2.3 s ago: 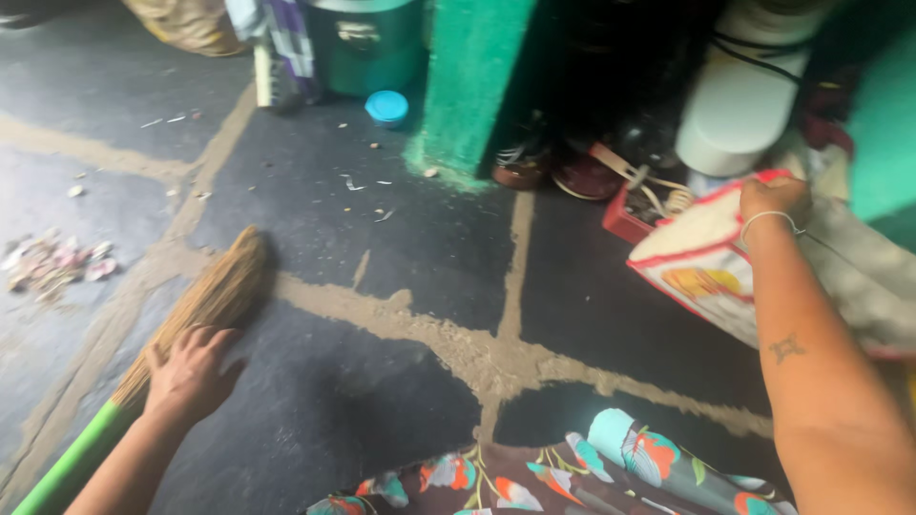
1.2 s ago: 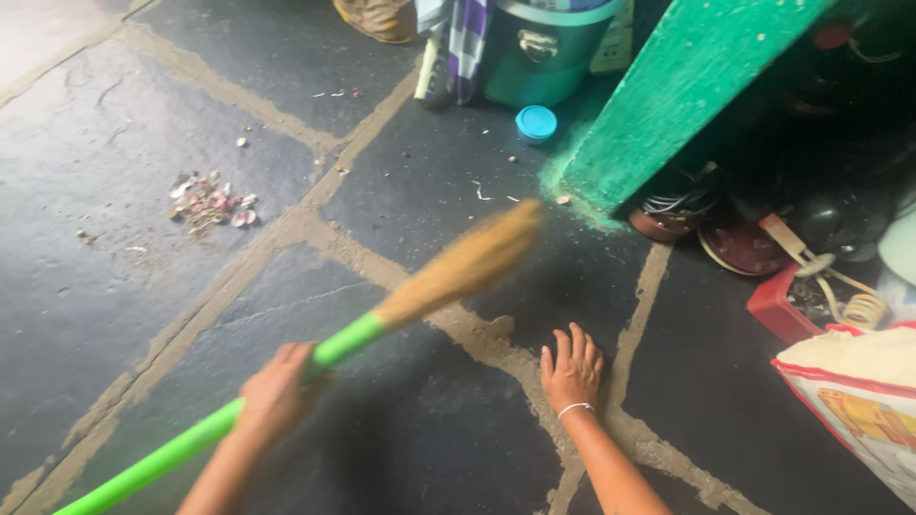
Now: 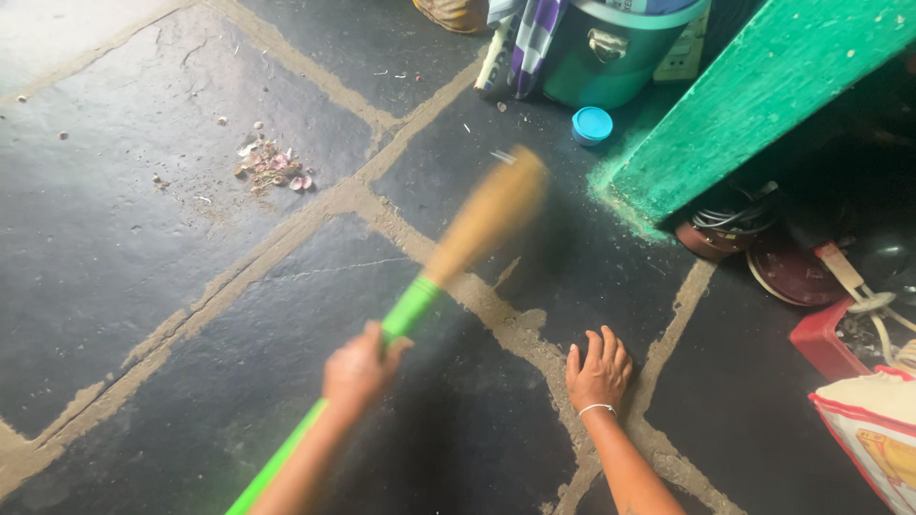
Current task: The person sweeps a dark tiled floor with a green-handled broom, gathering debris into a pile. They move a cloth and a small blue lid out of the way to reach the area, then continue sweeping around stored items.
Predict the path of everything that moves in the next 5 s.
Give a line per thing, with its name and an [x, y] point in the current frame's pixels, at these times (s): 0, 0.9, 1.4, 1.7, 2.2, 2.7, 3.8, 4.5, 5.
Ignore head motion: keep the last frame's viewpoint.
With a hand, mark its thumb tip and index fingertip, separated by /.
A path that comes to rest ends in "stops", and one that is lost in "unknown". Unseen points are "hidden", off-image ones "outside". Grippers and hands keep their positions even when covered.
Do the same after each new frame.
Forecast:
grass broom with green handle: [415, 300] [515, 314] [369, 234] [378, 257] [400, 275] [679, 359] [392, 271] [357, 268] [500, 332]
left hand: [405, 345]/[376, 342] [491, 350]/[466, 336] [373, 264]/[344, 275] [371, 302]/[343, 305] [393, 314]/[365, 307] [647, 378]/[619, 352] [381, 316]/[355, 307] [357, 300]/[326, 306] [474, 366]/[454, 341]
right hand: [574, 348]/[591, 332] [576, 347]/[594, 331] [576, 346]/[593, 332] [575, 347]/[592, 332] [575, 352]/[597, 334] [572, 363]/[590, 337] [749, 317]/[708, 314] [748, 303]/[707, 314] [690, 268]/[658, 287]

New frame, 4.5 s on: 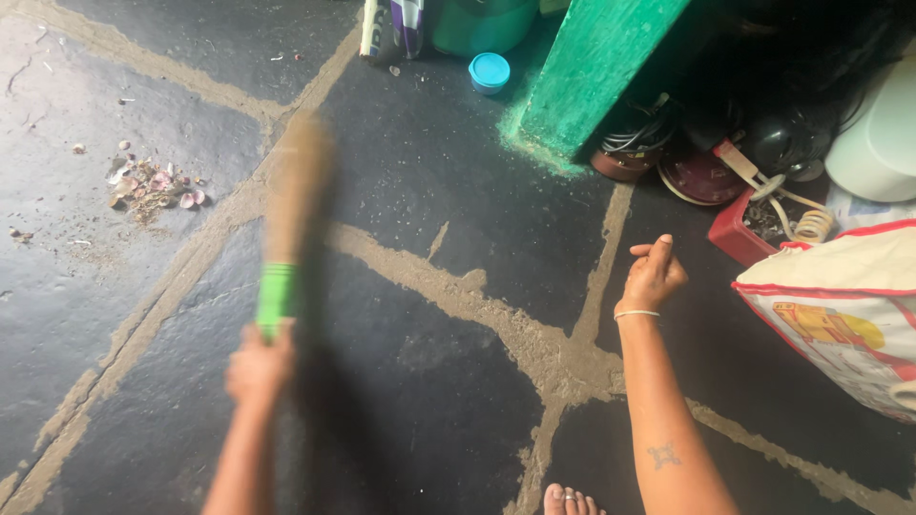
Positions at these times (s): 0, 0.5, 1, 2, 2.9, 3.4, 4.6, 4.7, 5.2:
grass broom with green handle: [276, 286] [439, 318] [276, 298] [382, 275] [411, 248] [158, 241] [278, 348] [262, 348] [168, 300]
left hand: [287, 319]/[255, 333] [422, 357]/[399, 337] [272, 338]/[243, 335] [368, 309]/[342, 292] [400, 273]/[370, 264] [129, 292]/[86, 303] [243, 381]/[221, 376] [235, 381]/[214, 371] [113, 337]/[117, 320]
right hand: [666, 235]/[633, 253] [607, 213]/[582, 237] [558, 243]/[553, 259] [509, 327]/[521, 291] [498, 309]/[502, 302] [503, 322]/[517, 299] [441, 352]/[471, 272] stops

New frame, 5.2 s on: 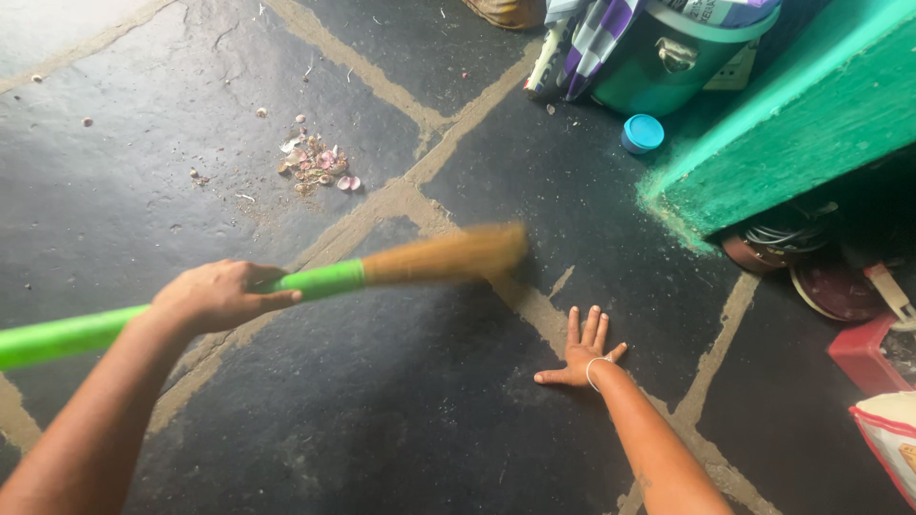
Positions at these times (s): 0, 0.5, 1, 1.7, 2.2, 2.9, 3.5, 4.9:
grass broom with green handle: [336, 278] [293, 216] [348, 244] [436, 284] [403, 251] [358, 242] [385, 182] [375, 148]
small container with blue lid: [641, 134] [641, 134] [641, 134] [641, 134] [641, 134] [641, 134] [637, 127] [714, 275]
left hand: [296, 303]/[291, 284] [263, 257]/[236, 260] [328, 280]/[300, 269] [412, 311]/[393, 292] [394, 269]/[369, 272] [345, 270]/[317, 277] [379, 214]/[352, 224] [504, 175]/[504, 125]
right hand: [537, 382]/[578, 309] [534, 378]/[577, 307] [535, 379]/[576, 306] [543, 381]/[583, 306] [526, 311]/[543, 265] [636, 163]/[650, 113] [633, 122]/[657, 105] [703, 291]/[726, 252]

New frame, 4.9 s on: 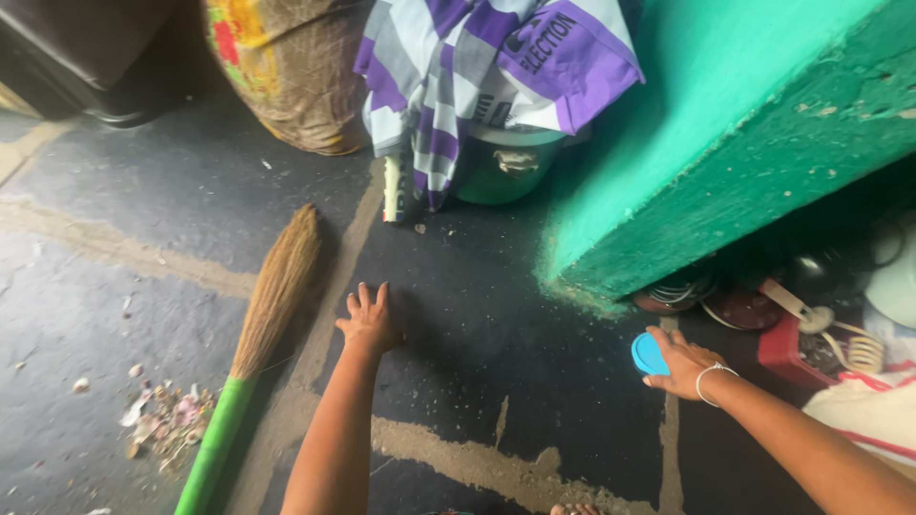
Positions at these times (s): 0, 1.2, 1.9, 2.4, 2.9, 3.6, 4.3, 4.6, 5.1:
grass broom with green handle: [233, 398] [233, 398] [233, 398] [233, 398] [233, 398] [233, 398] [233, 398] [233, 398] [255, 391]
small container with blue lid: [651, 353] [668, 332] stops
cream BDM cricket bat: [392, 186] [406, 176] [411, 149] [625, 96] [720, 31] [620, 65] stops
green bucket with pale rim: [508, 160] [508, 160] [508, 160] [508, 160] [508, 160] [508, 180] [457, 213] [450, 265] [449, 291]
purple, grey and white checked cloth: [437, 72] [437, 72] [437, 72] [437, 72] [437, 72] [437, 72] [437, 86] [438, 115] [424, 146]
left hand: [405, 337]/[382, 281] [402, 360]/[339, 292] [399, 360]/[330, 293] [397, 365]/[332, 295] [399, 372]/[332, 304] [400, 367]/[332, 300] [396, 370]/[346, 312] [353, 334]/[317, 297] [308, 359]/[257, 330]
right hand: [649, 380]/[652, 325] [391, 214]/[397, 193] [436, 333]/[444, 325] [546, 216]/[564, 213] [577, 106]/[589, 94] [572, 156]/[561, 163] [477, 210]/[475, 211] [470, 267]/[461, 273] [549, 280]/[540, 273]

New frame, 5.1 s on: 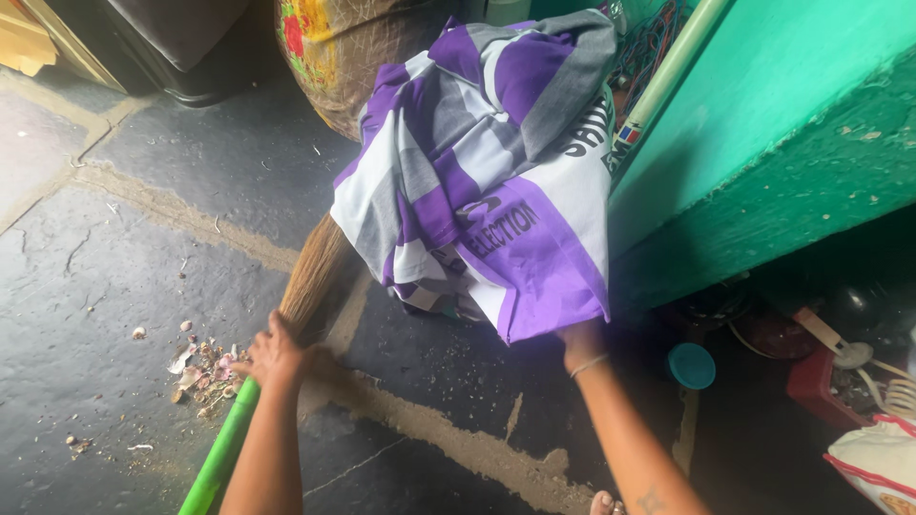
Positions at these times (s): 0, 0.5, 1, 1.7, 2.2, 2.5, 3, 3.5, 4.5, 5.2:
grass broom with green handle: [262, 372] [173, 334] outside [451, 245] [526, 293] [547, 255] [516, 195] [515, 167] [510, 193] [442, 293]
green bucket with pale rim: [465, 293] [414, 258] [209, 210] [223, 193] stops
purple, grey and white checked cloth: [451, 143] [352, 101] outside hidden hidden hidden hidden hidden hidden hidden
small brownish-pink ball: hidden hidden [397, 148] [397, 148] [397, 148] [411, 117] [396, 181] [367, 266] [360, 264] [363, 275]
cream extension socket box: hidden [575, 94] [575, 94] [575, 94] [575, 94] [575, 94] [569, 75] [576, 76] [573, 100] [573, 100]
left hand: [318, 346]/[273, 312] [199, 325]/[142, 318] [33, 337]/outside [433, 217]/[389, 178] [423, 190]/[409, 142] [428, 161]/[423, 116] [406, 203]/[392, 161] [386, 278]/[351, 257] [379, 276]/[344, 252] [381, 283]/[345, 260]
right hand: [568, 294]/[560, 284] [519, 227]/[499, 223] [276, 231]/[315, 202] [413, 317]/[437, 293] [510, 341]/[513, 344] [528, 301]/[524, 308] [512, 241]/[511, 254] [516, 197]/[517, 208] [529, 237]/[547, 200] [469, 336]/[483, 324]

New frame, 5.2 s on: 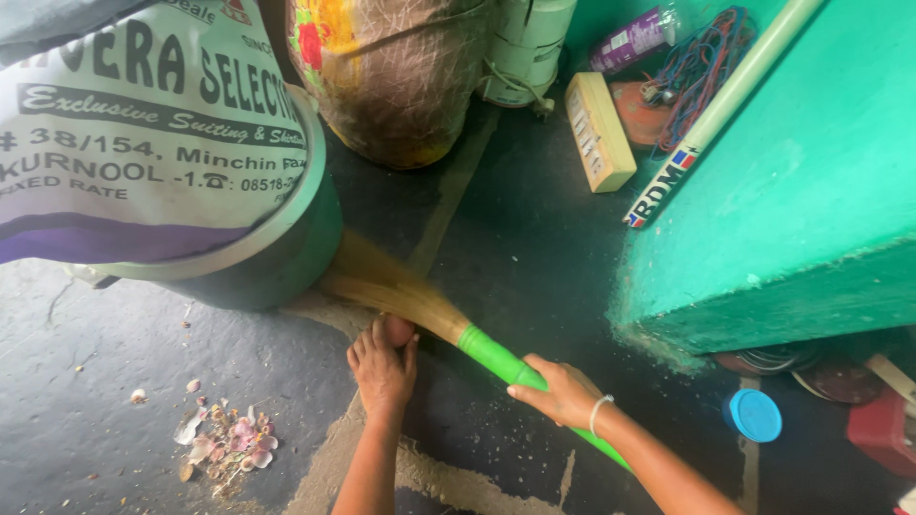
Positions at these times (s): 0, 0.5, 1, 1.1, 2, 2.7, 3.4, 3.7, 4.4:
grass broom with green handle: [487, 351] [539, 344] [601, 360] [560, 370] [463, 384] [488, 396] [579, 368] [473, 401] [441, 440]
small brownish-pink ball: [396, 329] [393, 325] [354, 375] [348, 395] [327, 449] [325, 441] outside [286, 495] [271, 499]
left hand: [414, 336]/[377, 314] [413, 336]/[377, 314] [377, 385]/[335, 366] [371, 412]/[332, 387] [372, 479]/[313, 431] [366, 466]/[315, 419] outside/[274, 512] outside/[309, 464] [289, 510]/[279, 486]
right hand: [513, 393]/[524, 378] [532, 386]/[546, 383] [586, 396]/[590, 407] [551, 412]/[559, 421] [486, 420]/[494, 400] [505, 436]/[511, 444] [567, 403]/[549, 419] [498, 435]/[495, 447] [463, 482]/[466, 491]

